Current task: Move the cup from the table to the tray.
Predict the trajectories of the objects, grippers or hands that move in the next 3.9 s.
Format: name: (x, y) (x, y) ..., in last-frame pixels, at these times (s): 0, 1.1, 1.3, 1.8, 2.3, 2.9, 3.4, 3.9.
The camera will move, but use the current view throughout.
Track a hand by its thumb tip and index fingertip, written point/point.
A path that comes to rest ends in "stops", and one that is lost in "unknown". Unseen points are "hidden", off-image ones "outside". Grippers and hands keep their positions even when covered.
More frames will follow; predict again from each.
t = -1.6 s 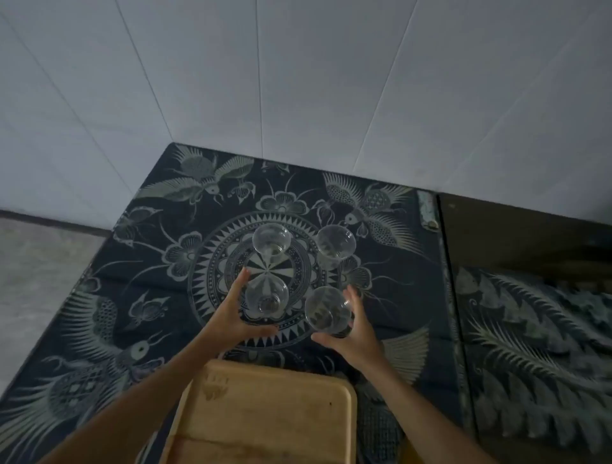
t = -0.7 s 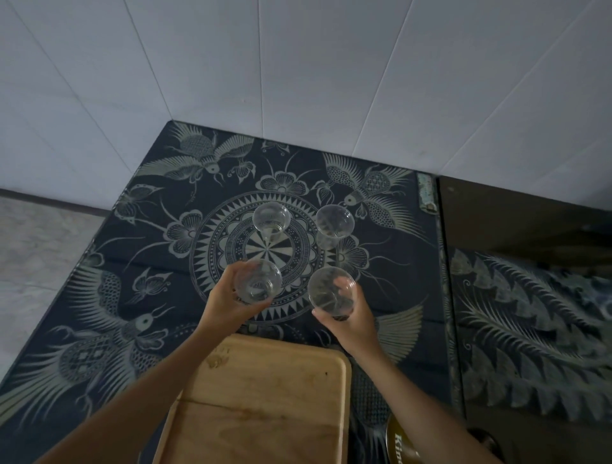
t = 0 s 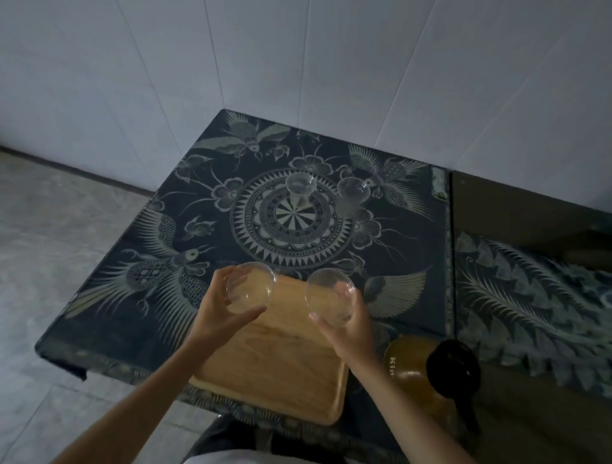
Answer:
clear plastic cup: (251, 289) (237, 361) stops
clear plastic cup: (330, 295) (316, 378) (314, 378) stops
left hand: (265, 310)/(242, 270) (244, 395)/(236, 341) (243, 394)/(235, 339) (238, 406)/(226, 317) (239, 332)/(214, 245) (288, 220)/(261, 174) (316, 204)/(289, 180) (314, 196)/(302, 177)
right hand: (311, 316)/(335, 285) (293, 403)/(323, 368) (291, 402)/(323, 368) (277, 415)/(333, 366) (304, 343)/(363, 301) (345, 219)/(382, 206) (343, 208)/(372, 193) (342, 205)/(359, 193)

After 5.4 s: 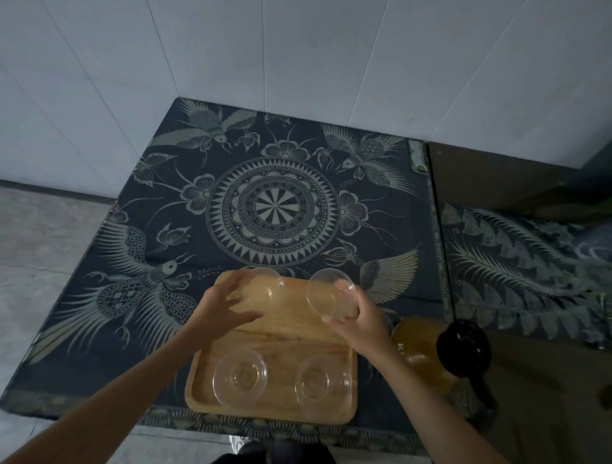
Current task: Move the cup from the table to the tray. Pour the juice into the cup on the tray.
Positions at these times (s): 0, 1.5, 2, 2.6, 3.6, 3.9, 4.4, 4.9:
clear plastic cup: (261, 290) (254, 301) stops
clear plastic cup: (331, 295) (325, 309) stops
juice pitcher with black lid: (435, 356) (435, 356) (435, 356) (435, 356) (423, 354) (420, 346) (432, 353) (425, 378)
left hand: (261, 316)/(255, 275) (238, 336)/(224, 268) (260, 343)/(242, 265) (459, 402)/(425, 299) (457, 397)/(409, 329) (458, 387)/(409, 322) (463, 389)/(439, 340) (464, 441)/(394, 375)
right hand: (324, 317)/(336, 283) (328, 342)/(347, 296) (382, 365)/(406, 317) (464, 390)/(473, 349) (479, 381)/(471, 360) (475, 362)/(464, 342) (492, 358)/(464, 337) (485, 395)/(442, 383)

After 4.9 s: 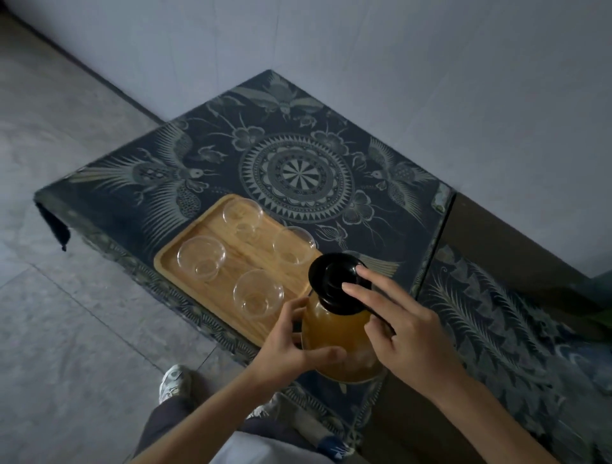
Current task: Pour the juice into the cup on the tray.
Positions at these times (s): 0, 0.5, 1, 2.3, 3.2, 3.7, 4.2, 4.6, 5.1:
juice pitcher with black lid: (342, 326) (324, 334) (325, 336) (323, 329) stops
left hand: (341, 354)/(317, 298) (319, 356)/(298, 316) (304, 347)/(297, 326) (298, 345)/(304, 331) (296, 345)/(304, 332) (297, 343)/(305, 331) (300, 343)/(310, 334) stops
right hand: (372, 315)/(343, 286) (339, 315)/(304, 291) (325, 310)/(289, 294) (302, 296)/(265, 291) (300, 295)/(264, 292) (301, 295)/(265, 290) (300, 296)/(264, 291) (299, 294)/(264, 290) (297, 292)/(262, 288)

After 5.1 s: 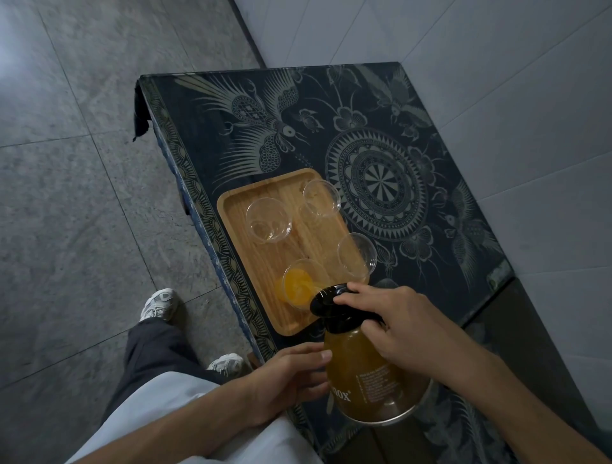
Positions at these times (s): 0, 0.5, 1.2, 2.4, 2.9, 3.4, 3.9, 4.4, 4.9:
juice pitcher with black lid: (369, 362) (372, 363) (380, 364) (427, 334) (416, 316) (412, 307) (415, 311) stops
left hand: (335, 361)/(342, 353) (336, 363)/(341, 355) (343, 356)/(333, 335) (400, 330)/(385, 301) (395, 311)/(377, 295) (386, 306)/(374, 297) (390, 305)/(378, 303) stops
right hand: (363, 315)/(328, 291) (368, 318)/(332, 294) (394, 329)/(360, 296) (447, 304)/(423, 270) (427, 283)/(401, 256) (415, 272)/(387, 249) stops

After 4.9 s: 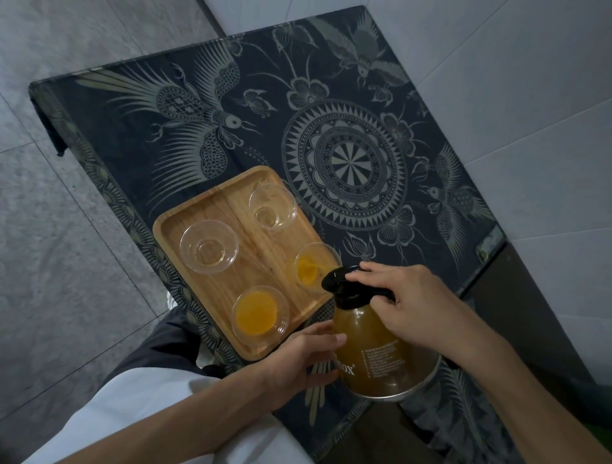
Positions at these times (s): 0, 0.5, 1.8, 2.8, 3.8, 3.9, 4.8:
juice pitcher with black lid: (380, 340) (381, 346) (381, 346) (385, 349) (367, 295) (356, 278) (321, 258)
left hand: (349, 340)/(347, 323) (348, 346)/(352, 332) (346, 342)/(350, 331) (352, 343)/(347, 324) (332, 280)/(322, 253) (318, 266)/(316, 243) (287, 254)/(295, 256)
right hand: (374, 293)/(342, 268) (375, 295)/(343, 271) (374, 290)/(340, 266) (390, 293)/(352, 272) (393, 241)/(348, 206) (379, 225)/(335, 190) (333, 195)/(294, 176)

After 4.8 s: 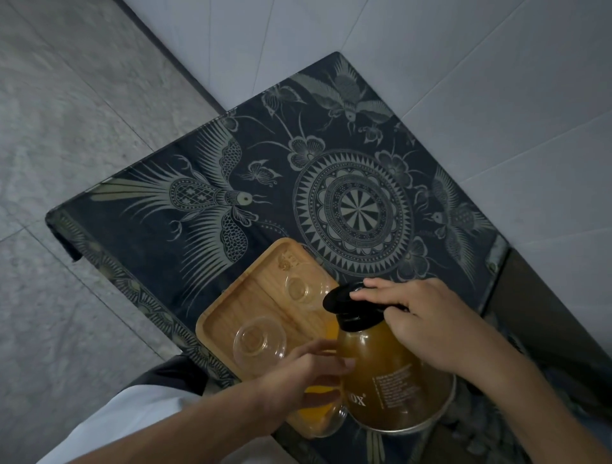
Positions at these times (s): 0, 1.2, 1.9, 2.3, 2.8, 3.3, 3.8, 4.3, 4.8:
juice pitcher with black lid: (390, 365) (387, 364) (391, 367) (389, 366) (392, 366) (391, 365) (386, 359) (395, 371) (411, 409)
left hand: (355, 365)/(351, 348) (345, 351)/(353, 354) (347, 352)/(356, 356) (346, 352)/(354, 357) (348, 352)/(354, 360) (345, 348)/(349, 357) (341, 346)/(346, 354) (347, 349)/(353, 348) (356, 385)/(351, 360)
right hand: (389, 304)/(347, 288) (376, 294)/(335, 283) (379, 297)/(334, 288) (376, 297)/(330, 286) (378, 294)/(332, 289) (380, 294)/(334, 288) (377, 291)/(332, 281) (401, 304)/(353, 284) (425, 358)/(375, 331)

